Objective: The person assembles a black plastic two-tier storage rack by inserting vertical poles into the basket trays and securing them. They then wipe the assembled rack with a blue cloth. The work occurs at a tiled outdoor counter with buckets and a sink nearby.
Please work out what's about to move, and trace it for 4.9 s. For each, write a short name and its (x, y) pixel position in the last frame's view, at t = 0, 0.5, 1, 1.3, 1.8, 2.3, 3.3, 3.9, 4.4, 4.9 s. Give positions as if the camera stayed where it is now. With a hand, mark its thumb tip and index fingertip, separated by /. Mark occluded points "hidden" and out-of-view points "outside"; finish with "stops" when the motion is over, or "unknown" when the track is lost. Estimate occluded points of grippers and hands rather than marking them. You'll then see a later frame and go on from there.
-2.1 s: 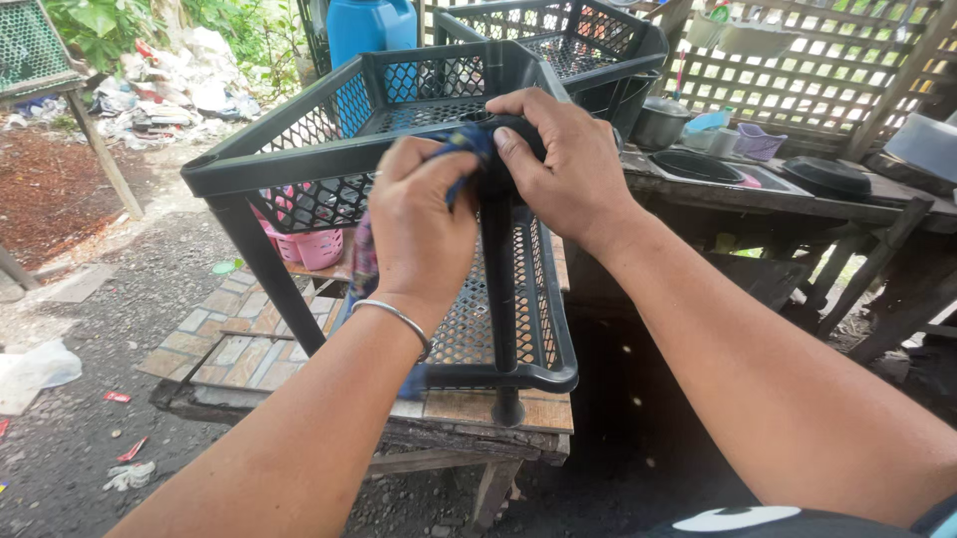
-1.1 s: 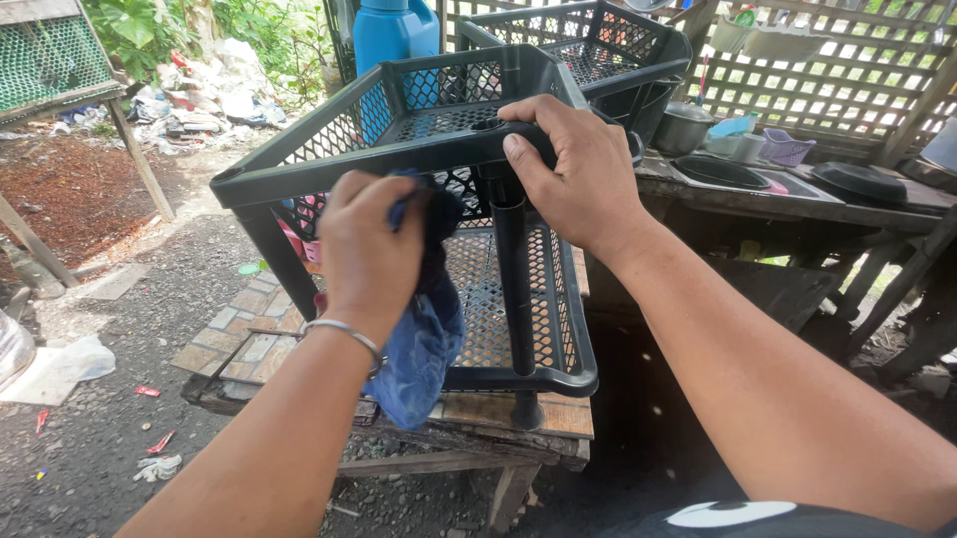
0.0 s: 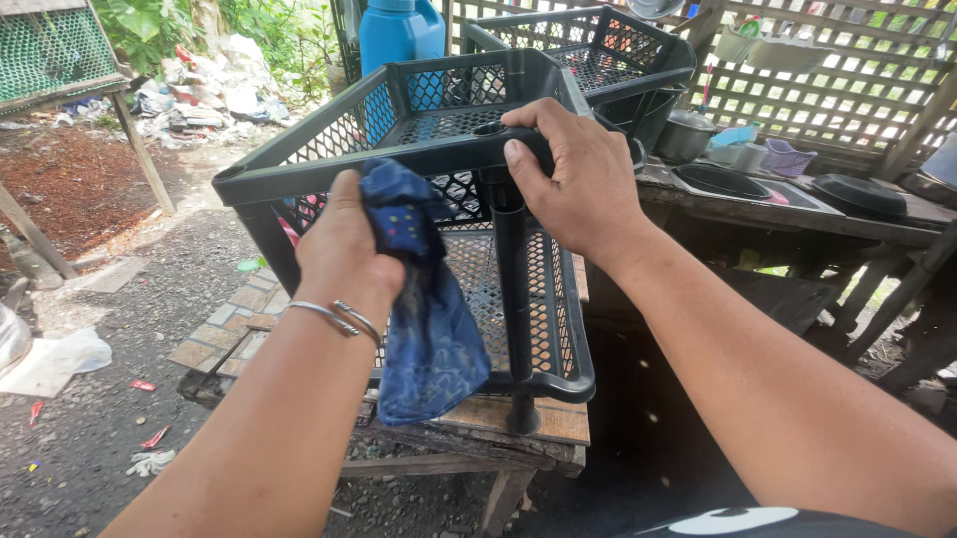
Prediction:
blue patterned cloth: (423, 291) (465, 207) (375, 287) (332, 268) (430, 339) (415, 318) (400, 282) (432, 304) (311, 316) (300, 298)
left hand: (344, 170)/(348, 183) (415, 163)/(437, 158) (302, 189)/(285, 185) (430, 172)/(415, 132) (434, 268)/(442, 224) (403, 221)/(422, 188) (386, 202)/(396, 175) (420, 188)/(426, 158) (423, 191)/(418, 162) (210, 214)/(176, 201)
right hand: (513, 147)/(514, 125) (511, 145)/(511, 120) (507, 149)/(508, 128) (508, 147)/(509, 125) (505, 151)/(506, 124) stops

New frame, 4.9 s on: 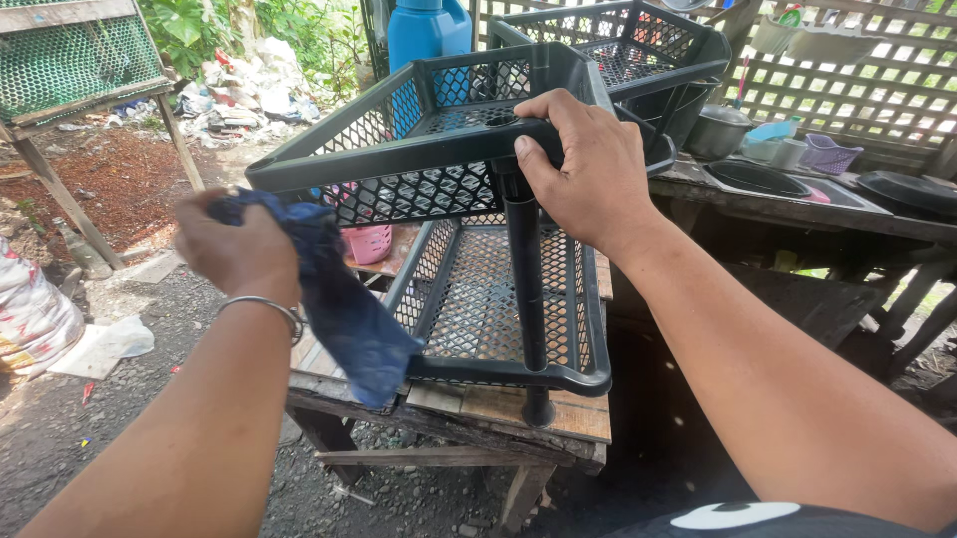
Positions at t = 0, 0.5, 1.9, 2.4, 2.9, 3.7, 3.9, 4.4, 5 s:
blue patterned cloth: (332, 287) (413, 319) (492, 331) (483, 336) (448, 318) (457, 318) (455, 322) (453, 331) (483, 329)
left hand: (250, 205)/(219, 193) (400, 251)/(399, 242) (542, 218)/(494, 237) (514, 229)/(465, 209) (473, 168)/(465, 136) (451, 186)/(458, 165) (458, 178)/(458, 157) (479, 189)/(456, 127) (425, 183)/(428, 204)
right hand: (527, 145)/(526, 119) (527, 152)/(522, 109) (572, 198)/(538, 146) (576, 195)/(563, 142) (555, 121)/(574, 178) (560, 138)/(585, 192) (567, 138)/(586, 182) (590, 216)/(607, 162) (516, 342)/(505, 334)

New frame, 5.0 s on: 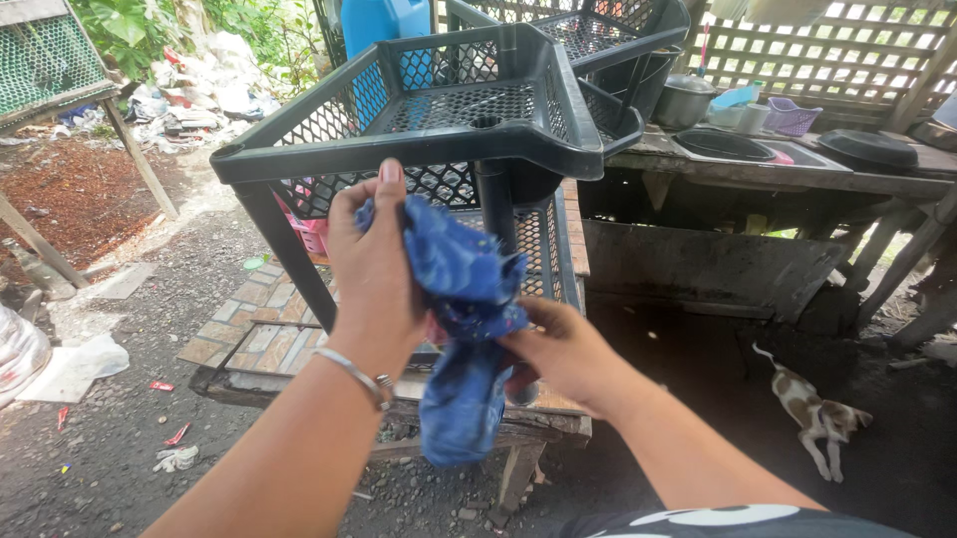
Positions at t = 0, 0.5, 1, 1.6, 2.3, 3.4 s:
blue patterned cloth: (461, 321) (496, 299) (497, 299) (490, 296) (498, 136) (495, 153)
left hand: (391, 178)/(396, 200) (505, 349)/(460, 265) (496, 314)/(472, 257) (446, 247)/(486, 257) (508, 180)/(455, 119) (486, 191)/(461, 140)
right hand: (495, 332)/(484, 325) (577, 253)/(533, 251) (542, 270)/(534, 266) (481, 300)/(492, 254) (523, 153)/(501, 111) (497, 174)/(485, 146)

